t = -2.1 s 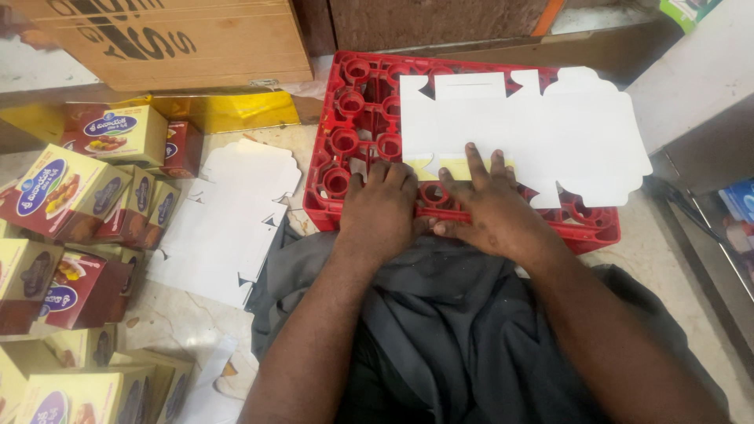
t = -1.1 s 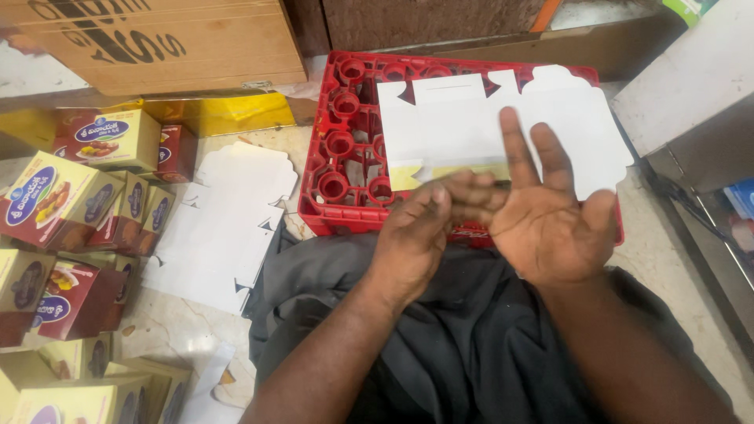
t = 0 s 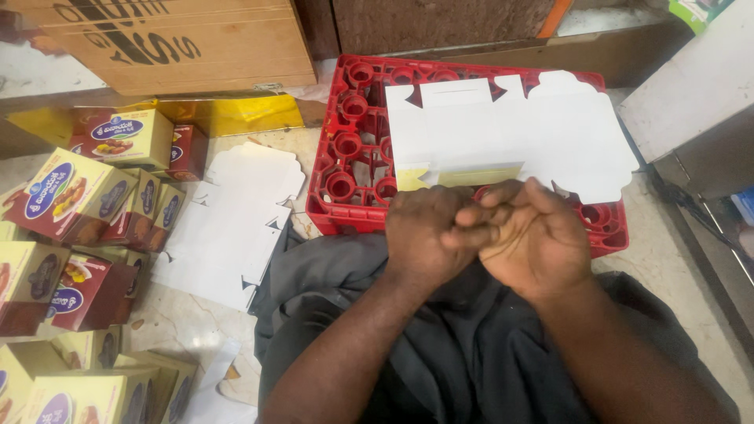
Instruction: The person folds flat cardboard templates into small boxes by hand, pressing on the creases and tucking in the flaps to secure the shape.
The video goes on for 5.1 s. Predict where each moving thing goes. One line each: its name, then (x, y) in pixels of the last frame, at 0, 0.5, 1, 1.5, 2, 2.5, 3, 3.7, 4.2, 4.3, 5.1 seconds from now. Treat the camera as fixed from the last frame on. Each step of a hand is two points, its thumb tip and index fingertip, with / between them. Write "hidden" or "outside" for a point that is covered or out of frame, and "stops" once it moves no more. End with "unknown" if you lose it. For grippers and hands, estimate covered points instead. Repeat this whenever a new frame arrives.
left hand: (480, 229)/(471, 200) (467, 214)/(496, 231) (485, 218)/(467, 207) (486, 264)/(492, 247) (427, 185)/(436, 166) (462, 208)/(497, 218) (480, 212)/(449, 182) (476, 231)/(477, 195) (451, 208)/(489, 226) (459, 211)/(497, 234) (480, 242)/(487, 203)
right hand: (538, 183)/(491, 208) (548, 371)/(417, 326) (526, 211)/(466, 267) (489, 404)/(415, 337) (535, 211)/(502, 156) (486, 346)/(424, 257) (493, 252)/(451, 270) (419, 317)/(412, 235) (461, 332)/(454, 191) (460, 341)/(447, 205) (426, 316)/(446, 265)

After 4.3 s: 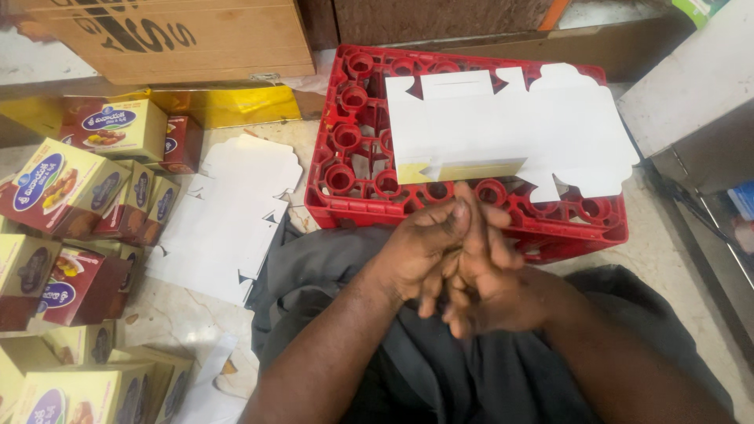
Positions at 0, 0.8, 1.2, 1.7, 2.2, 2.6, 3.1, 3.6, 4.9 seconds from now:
white cardboard box template with red and yellow printed flaps: (509, 128) (509, 128) (509, 128) (509, 128) (509, 128) (509, 128) (509, 128) (515, 128) (483, 131)
left hand: (463, 206)/(501, 230) (483, 238)/(491, 198) (442, 186)/(415, 151) (478, 218)/(424, 142) (459, 194)/(439, 183) (474, 242)/(480, 182) (474, 218)/(445, 208) (465, 209)/(461, 188) (461, 208)/(447, 179)
right hand: (463, 338)/(451, 199) (427, 311)/(447, 260) (468, 223)/(550, 168) (490, 196)/(523, 150) (506, 199)/(543, 177) (499, 199)/(540, 162) (513, 172)/(532, 199) (529, 206)/(555, 161) (483, 204)/(481, 178)

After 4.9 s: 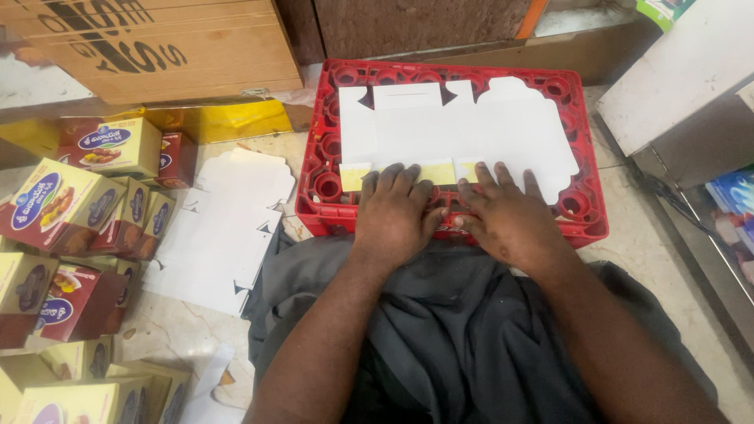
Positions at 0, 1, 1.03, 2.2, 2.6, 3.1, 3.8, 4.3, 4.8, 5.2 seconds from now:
white cardboard box template with red and yellow printed flaps: (455, 139) (424, 149) (424, 149) (424, 147) (425, 148) (437, 136) (442, 143) (480, 138) (498, 154) (523, 181)
left hand: (441, 212)/(426, 185) (453, 218)/(445, 189) (452, 218)/(445, 190) (467, 241)/(447, 184) (455, 237)/(441, 189) (462, 228)/(436, 183) (464, 228)/(444, 184) (489, 248)/(473, 212) (458, 243)/(426, 213) (448, 239)/(440, 204)
right hand: (464, 208)/(461, 184) (461, 227)/(456, 186) (465, 229)/(458, 186) (453, 222)/(470, 175) (460, 221)/(468, 177) (462, 230)/(476, 180) (501, 214)/(490, 185) (495, 223)/(507, 193) (485, 213)/(488, 180) (477, 231)/(490, 192)

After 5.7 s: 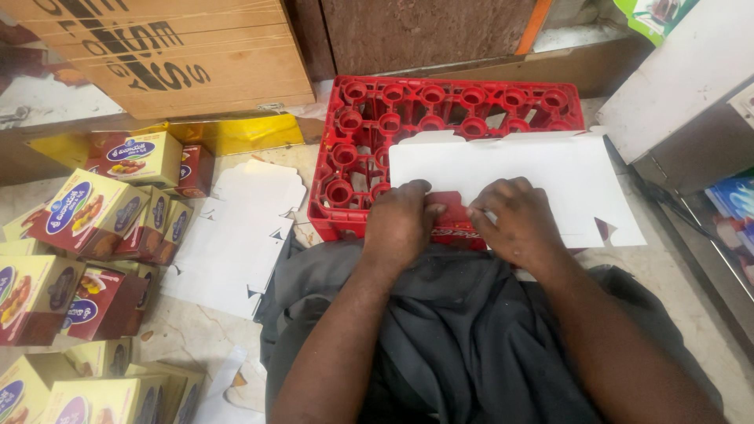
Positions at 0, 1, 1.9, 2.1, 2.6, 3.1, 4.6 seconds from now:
white cardboard box template with red and yellow printed flaps: (509, 185) (502, 175) (484, 173) (482, 172) (473, 165) (468, 162) (443, 166)
left hand: (442, 206)/(430, 194) (423, 239)/(414, 201) (454, 242)/(440, 203) (454, 242)/(440, 204) (451, 252)/(432, 199) (442, 233)/(427, 201) (443, 243)/(439, 198)
right hand: (472, 216)/(476, 211) (456, 242)/(461, 192) (483, 217)/(486, 208) (474, 207)/(490, 188) (451, 244)/(454, 197) (469, 235)/(471, 195) (466, 210)/(471, 190)

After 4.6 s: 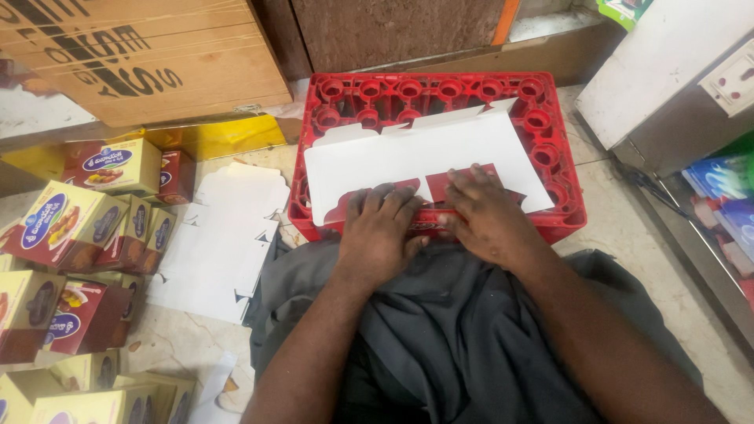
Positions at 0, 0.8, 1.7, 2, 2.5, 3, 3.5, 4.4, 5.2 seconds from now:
white cardboard box template with red and yellow printed flaps: (422, 165) (415, 162) (395, 168) (391, 165) (390, 162) (407, 149) (418, 147) (368, 144) (411, 149)
left hand: (425, 242)/(418, 197) (438, 238)/(433, 199) (432, 236)/(424, 192) (431, 237)/(423, 193) (411, 217)/(413, 192) (383, 201)/(366, 176) (305, 189)/(303, 171) (400, 228)/(398, 214) (405, 235)/(400, 232)
right hand: (447, 207)/(451, 188) (435, 237)/(437, 190) (496, 194)/(504, 176) (491, 190)/(496, 174) (477, 185)/(481, 181) (504, 176)/(519, 167) (516, 164)/(545, 143) (429, 242)/(423, 211) (451, 229)/(452, 217)

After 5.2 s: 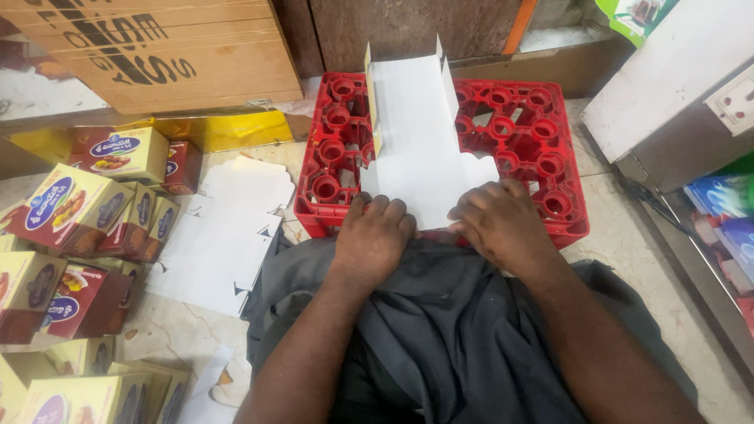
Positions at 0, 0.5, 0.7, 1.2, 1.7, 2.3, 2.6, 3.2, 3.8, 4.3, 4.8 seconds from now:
white cardboard box template with red and yellow printed flaps: (419, 147) (418, 143) (411, 141) (408, 137) (422, 146) (404, 137) (431, 118) (529, 147) (488, 177) (488, 182) (506, 184)
left hand: (409, 232)/(404, 228) (411, 214)/(403, 216) (417, 213)/(401, 211) (410, 226)/(405, 217) (407, 227)/(406, 213) (414, 221)/(415, 205) (451, 222)/(451, 201) (439, 144)/(385, 61) (457, 169)/(458, 125) (471, 176)/(476, 131) (510, 216)/(500, 130)
right hand: (454, 228)/(456, 216) (456, 204)/(457, 208) (448, 206)/(460, 202) (453, 211)/(460, 200) (462, 200)/(460, 201) (461, 191)/(477, 193) (491, 166)/(476, 173) (675, 92)/(662, 92) (521, 134)/(561, 98) (509, 164)/(536, 98) (549, 147)/(551, 154)

